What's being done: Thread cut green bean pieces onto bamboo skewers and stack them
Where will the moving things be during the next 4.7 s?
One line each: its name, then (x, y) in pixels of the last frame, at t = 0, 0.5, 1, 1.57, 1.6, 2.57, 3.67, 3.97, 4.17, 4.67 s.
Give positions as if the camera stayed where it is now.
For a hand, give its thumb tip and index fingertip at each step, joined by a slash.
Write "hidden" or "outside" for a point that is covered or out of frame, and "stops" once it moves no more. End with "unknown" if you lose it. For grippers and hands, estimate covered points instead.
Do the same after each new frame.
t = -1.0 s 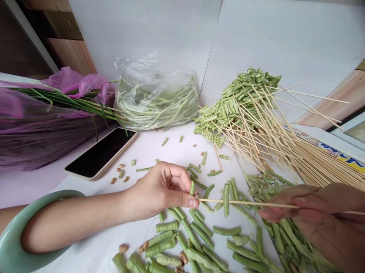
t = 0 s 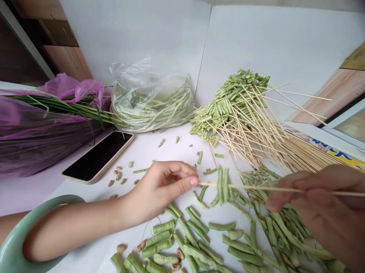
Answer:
bamboo skewer: (282, 190) (290, 116) (274, 103) (262, 101) (261, 101) (292, 118) (344, 93) (343, 97) (334, 103) (362, 100)
long green bean piece: (226, 185) (224, 146) (215, 142) (210, 142) (210, 142) (244, 156) (259, 165) (258, 167) (256, 171) (271, 164)
green bean piece: (220, 186) (221, 147) (213, 143) (208, 144) (208, 144) (241, 158) (256, 167) (255, 169) (253, 172) (267, 166)
left hand: (201, 182)/(200, 184) (186, 178)/(195, 164) (181, 180)/(192, 168) (178, 180)/(189, 171) (178, 180)/(189, 171) (189, 192)/(206, 182) (228, 178)/(231, 179) (227, 177)/(230, 180) (227, 177)/(230, 180) (229, 173)/(233, 173)
right hand: (298, 184)/(298, 187) (265, 118)/(267, 132) (240, 110)/(251, 127) (234, 110)/(242, 124) (233, 110)/(242, 124) (279, 114)/(291, 136) (288, 126)/(302, 142) (286, 127)/(303, 144) (276, 135)/(291, 149) (321, 118)/(318, 133)

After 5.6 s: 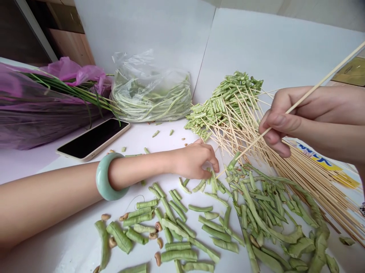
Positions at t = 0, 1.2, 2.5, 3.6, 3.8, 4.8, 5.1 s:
bamboo skewer: (291, 110) (278, 107) (278, 122) (275, 122) (275, 122) (271, 111) (278, 105)
long green bean piece: (235, 160) (225, 167) (231, 159) (231, 158) (230, 158) (225, 160) (230, 157)
green bean piece: (232, 162) (222, 170) (228, 161) (228, 159) (227, 159) (223, 162) (227, 160)
left hand: (210, 176)/(218, 174) (210, 177)/(216, 176) (208, 169)/(211, 170) (204, 169)/(207, 168) (204, 170)/(207, 167) (203, 170)/(208, 168) (205, 169)/(210, 168)
right hand: (266, 120)/(277, 137) (240, 132)/(260, 152) (258, 124)/(269, 139) (259, 123)/(268, 137) (259, 124)/(268, 138) (237, 130)/(258, 138) (253, 120)/(258, 132)

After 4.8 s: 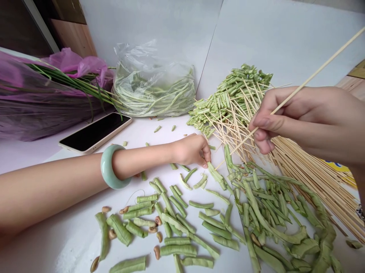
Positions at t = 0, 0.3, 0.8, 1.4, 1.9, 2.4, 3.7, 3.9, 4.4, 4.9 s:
bamboo skewer: (282, 105) (291, 98) (329, 76) (280, 94) (273, 103) (275, 106) (273, 110) (300, 105) (325, 92) (326, 93)
pale green bean piece: (216, 174) (216, 172) (215, 110) hidden hidden hidden hidden hidden hidden hidden
left hand: (205, 167)/(210, 165) (207, 166)/(212, 165) (215, 113)/(209, 122) (204, 112)/(195, 119) (207, 114)/(198, 119) (209, 117)/(200, 122) (216, 122)/(207, 124) (207, 105)/(205, 118) (169, 150)/(166, 147) (174, 145)/(176, 143)
right hand: (243, 125)/(266, 134) (263, 114)/(266, 127) (326, 69)/(323, 80) (280, 90)/(287, 95) (275, 90)/(274, 105) (273, 87)/(277, 113) (271, 93)/(268, 117) (308, 81)/(305, 107) (296, 93)/(287, 115) (293, 93)/(291, 111)

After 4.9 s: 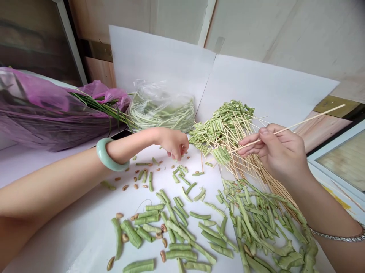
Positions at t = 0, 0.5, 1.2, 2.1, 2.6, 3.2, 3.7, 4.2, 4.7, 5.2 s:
bamboo skewer: (277, 133) (271, 134) (269, 134) (264, 140) (258, 141) (259, 141) (245, 157) (239, 150) (241, 148) (231, 152)
short green bean piece: (181, 150) (196, 135) (196, 135) (196, 135) (203, 138) (211, 154) (193, 179) (195, 168) (195, 165) (194, 163)
stubby green bean piece: hidden hidden hidden hidden hidden hidden hidden hidden (164, 201) (171, 167)
left hand: (178, 161)/(180, 159) (197, 138)/(198, 132) (198, 139)/(197, 132) (199, 139)/(196, 132) (201, 140)/(201, 134) (168, 157)/(182, 168) (143, 204)/(145, 218) (153, 206)/(160, 213) (156, 201)/(169, 206) (174, 173)/(173, 167)
right hand: (258, 132)/(261, 141) (268, 125)/(273, 134) (268, 126)/(272, 133) (255, 131)/(260, 140) (251, 130)/(255, 141) (256, 132)/(264, 137) (241, 142)/(248, 155) (232, 140)/(239, 145) (233, 140)/(238, 145) (233, 142)/(236, 147)

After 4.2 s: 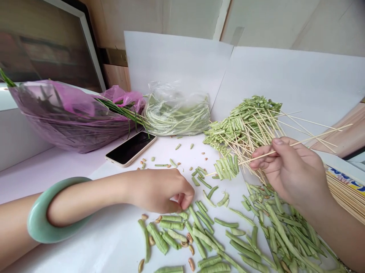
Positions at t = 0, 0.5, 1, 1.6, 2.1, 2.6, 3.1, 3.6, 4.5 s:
bamboo skewer: (274, 152) (275, 150) (261, 155) (258, 155) (263, 154) (263, 154) (246, 156) (245, 158) (243, 162)
long green bean piece: hidden hidden (234, 161) (231, 160) (230, 159) (229, 157) (222, 157) hidden hidden
green bean piece: hidden hidden (231, 162) (227, 161) (226, 160) (225, 158) (218, 157) hidden hidden
pale green bean piece: hidden hidden hidden (223, 162) (222, 160) (221, 159) (214, 157) hidden hidden
short green bean piece: (218, 171) (218, 167) (217, 165) (212, 164) (210, 163) (210, 161) (204, 157) hidden hidden
stubby green bean piece: hidden (188, 205) (193, 169) (194, 168) (192, 166) (193, 164) (187, 158) (186, 158) (189, 162)
left hand: (177, 209)/(185, 217) (180, 204)/(193, 210) (197, 176)/(195, 170) (202, 171)/(197, 164) (201, 167)/(194, 161) (201, 165)/(194, 160) (192, 156)/(188, 152) (191, 156)/(187, 155) (195, 160)/(194, 161)
right hand: (265, 141)/(272, 147) (265, 140)/(269, 147) (265, 143)/(267, 148) (263, 145)/(264, 151) (264, 146)/(267, 150) (265, 145)/(264, 151) (258, 147)/(253, 155) unknown

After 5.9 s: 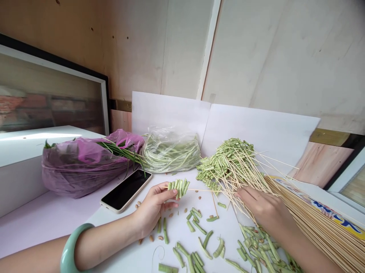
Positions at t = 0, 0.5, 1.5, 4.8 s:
left hand: (182, 191)/(178, 193) (182, 190)/(176, 197) (182, 195)/(178, 186) (194, 220)/(195, 220)
right hand: (243, 196)/(236, 197) (249, 196)/(237, 192) (314, 166)/(312, 180) (330, 168)/(311, 190)

